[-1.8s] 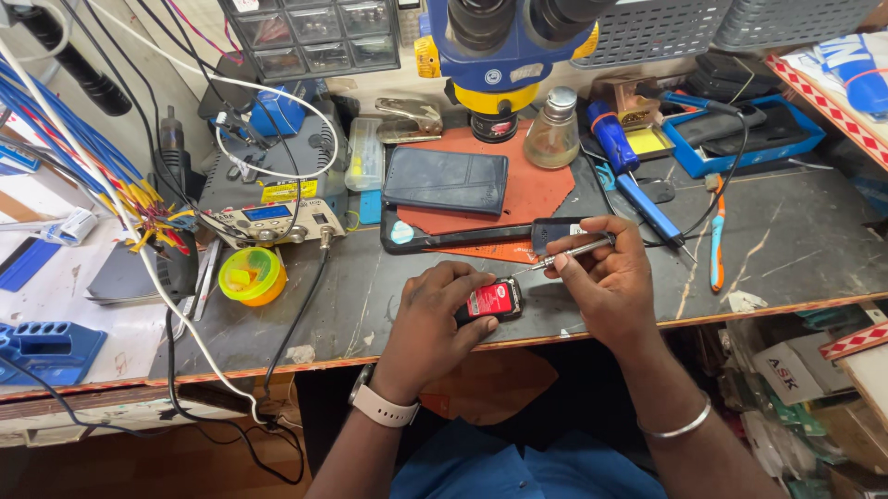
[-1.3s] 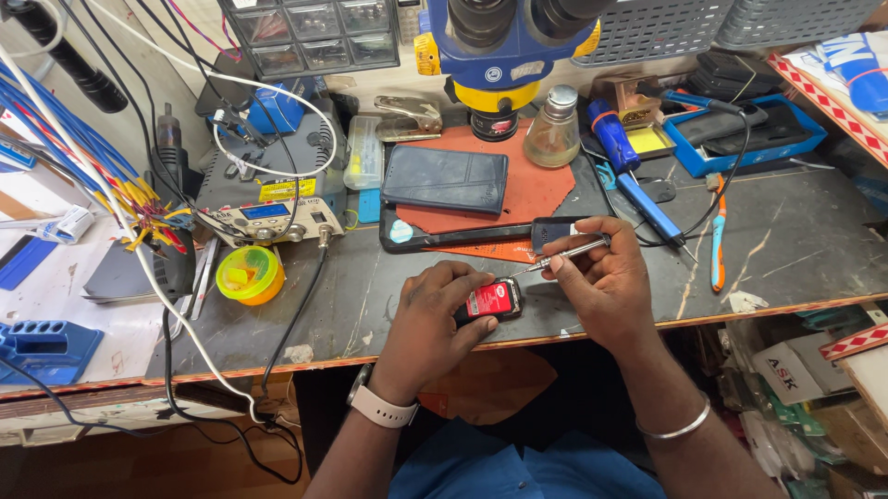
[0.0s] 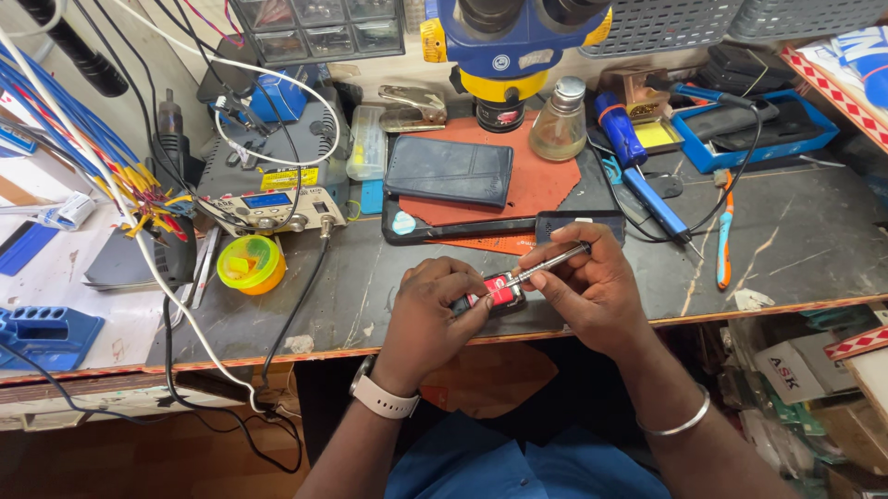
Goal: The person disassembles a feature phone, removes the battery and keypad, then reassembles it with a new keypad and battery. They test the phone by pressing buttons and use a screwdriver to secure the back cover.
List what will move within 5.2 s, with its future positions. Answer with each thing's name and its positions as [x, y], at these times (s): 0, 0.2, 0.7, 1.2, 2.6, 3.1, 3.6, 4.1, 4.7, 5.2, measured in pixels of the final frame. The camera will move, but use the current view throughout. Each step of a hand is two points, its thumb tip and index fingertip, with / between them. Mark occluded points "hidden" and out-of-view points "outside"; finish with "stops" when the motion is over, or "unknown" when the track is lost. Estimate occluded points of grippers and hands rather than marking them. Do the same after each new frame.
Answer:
black feature phone with red battery: [486, 294] [485, 295] [485, 294] [483, 296] [463, 272] [464, 272] [465, 272] [468, 273] [476, 292] [489, 300]
silver precision screwdriver: [545, 265] [542, 267] [545, 265] [562, 256] [506, 280] [513, 273] [512, 278] [510, 286] [566, 239] [525, 233]
left hand: [488, 302]/[483, 296] [489, 302]/[483, 297] [489, 301]/[484, 293] [494, 320]/[464, 272] [478, 283]/[457, 270] [479, 282]/[456, 270] [477, 286]/[455, 271] [480, 286]/[456, 270] [486, 298]/[470, 280] [490, 303]/[478, 280]
right hand: [541, 280]/[555, 237] [537, 281]/[550, 244] [538, 280]/[554, 241] [550, 269]/[575, 230] [503, 296]/[518, 270] [497, 287]/[518, 253] [484, 287]/[511, 264] [482, 282]/[508, 266] [549, 249]/[582, 221] [529, 241]/[535, 223]

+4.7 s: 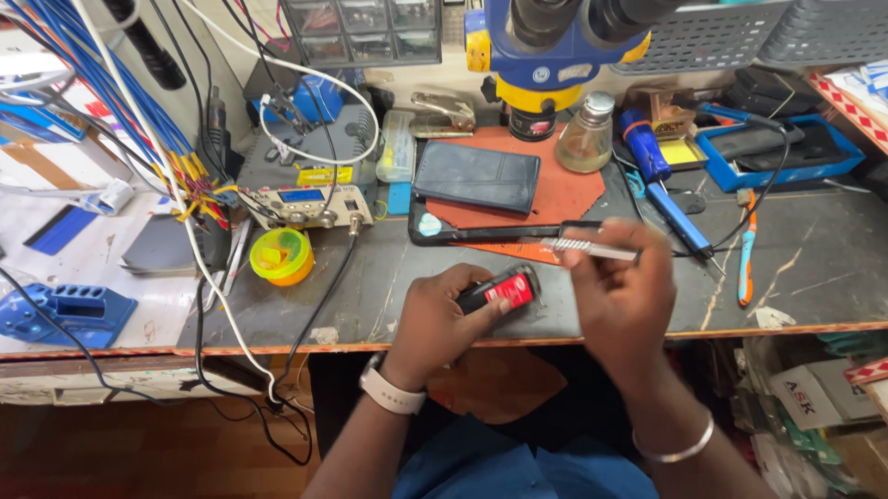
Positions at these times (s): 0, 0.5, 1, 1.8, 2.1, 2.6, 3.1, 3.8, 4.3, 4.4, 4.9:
black feature phone with red battery: [498, 295] [510, 304] [508, 305] [507, 305] [508, 305] [507, 304] [508, 305] [507, 305] [506, 305] [508, 307] [475, 277]
silver precision screwdriver: [590, 248] [547, 242] [549, 257] [546, 262] [545, 263] [550, 262] [546, 265] [548, 265] [568, 254] [581, 252] [569, 273]
left hand: [508, 302]/[493, 284] [511, 307]/[499, 284] [494, 281]/[479, 262] [495, 283]/[482, 282] [497, 286]/[485, 283] [494, 285]/[484, 281] [497, 289]/[487, 283] [496, 288]/[485, 284] [517, 334]/[483, 263] [508, 343]/[488, 283] [486, 302]/[462, 254]
right hand: [573, 257]/[607, 231] [551, 249]/[557, 232] [552, 264]/[559, 249] [552, 268]/[557, 252] [552, 269]/[555, 254] [557, 268]/[562, 252] [552, 271]/[558, 255] [554, 270]/[560, 254] [571, 259]/[581, 242] [581, 255]/[593, 241] [566, 278]/[584, 261]

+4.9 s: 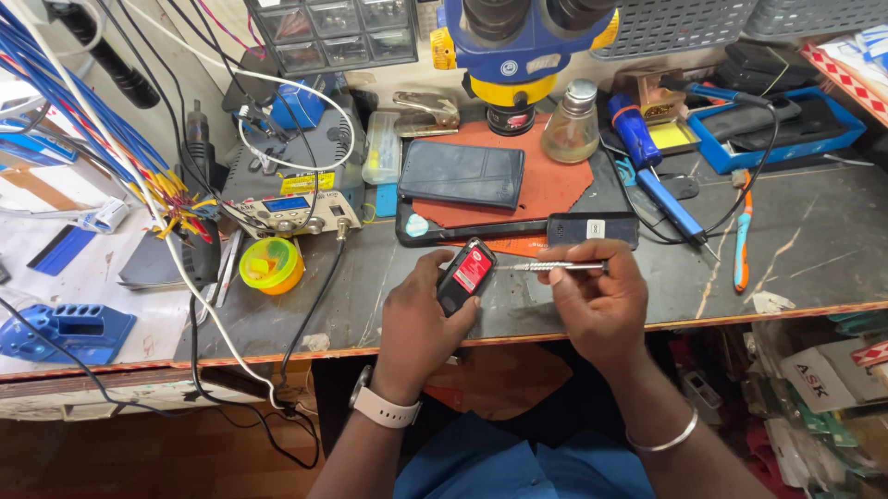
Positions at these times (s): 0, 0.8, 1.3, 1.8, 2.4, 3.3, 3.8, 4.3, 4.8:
black feature phone with red battery: [465, 276] [466, 279] [465, 280] [463, 278] [463, 279] [464, 279] [438, 262] [389, 261] [391, 263]
silver precision screwdriver: [559, 266] [535, 282] [534, 286] [527, 285] [528, 277] [527, 283] [587, 244] [626, 243] [643, 234]
dark phone back cover with white sticker: [592, 229] [592, 229] [592, 229] [592, 229] [592, 229] [592, 229] [592, 229] [587, 232] [602, 210]
left hand: [477, 300]/[450, 253] [474, 306]/[457, 254] [474, 306]/[456, 254] [472, 303]/[454, 252] [473, 305]/[453, 253] [472, 306]/[456, 254] [438, 276]/[409, 239] [404, 270]/[391, 256] [403, 271]/[390, 256]
right hand: [557, 272]/[573, 254] [526, 289]/[535, 271] [510, 300]/[528, 269] [501, 297]/[523, 271] [503, 288]/[521, 264] [508, 296]/[516, 268] [570, 247]/[597, 223] [605, 242]/[629, 221] [627, 233]/[655, 217]

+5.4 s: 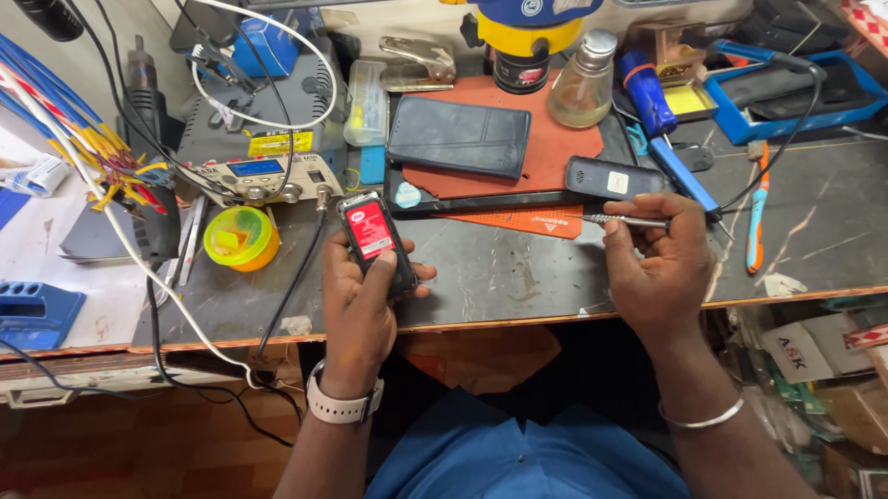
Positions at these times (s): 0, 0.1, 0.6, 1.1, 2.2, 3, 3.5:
black feature phone with red battery: [376, 244] [374, 245] [393, 253] [402, 255] [474, 256] [441, 231] [441, 231]
silver precision screwdriver: [626, 220] [621, 224] [600, 232] [568, 244] [577, 243] [616, 234] [616, 234]
dark phone back cover with white sticker: [613, 180] [613, 180] [613, 180] [613, 180] [613, 180] [614, 181] [536, 255]
orange and blue toothbrush: [756, 207] [756, 207] [756, 207] [756, 207] [756, 207] [756, 207] [733, 200]
left hand: [387, 250]/[374, 227] [388, 255]/[370, 227] [381, 246]/[397, 227] [403, 256]/[407, 227] [479, 259]/[458, 236] [591, 189]/[596, 136] [509, 247]/[503, 228]
right hand: [611, 221]/[640, 200] [611, 221]/[637, 200] [593, 223]/[614, 201] [555, 244]/[551, 235] [555, 239]/[560, 231] [712, 224]/[767, 200] [729, 233]/[747, 216]

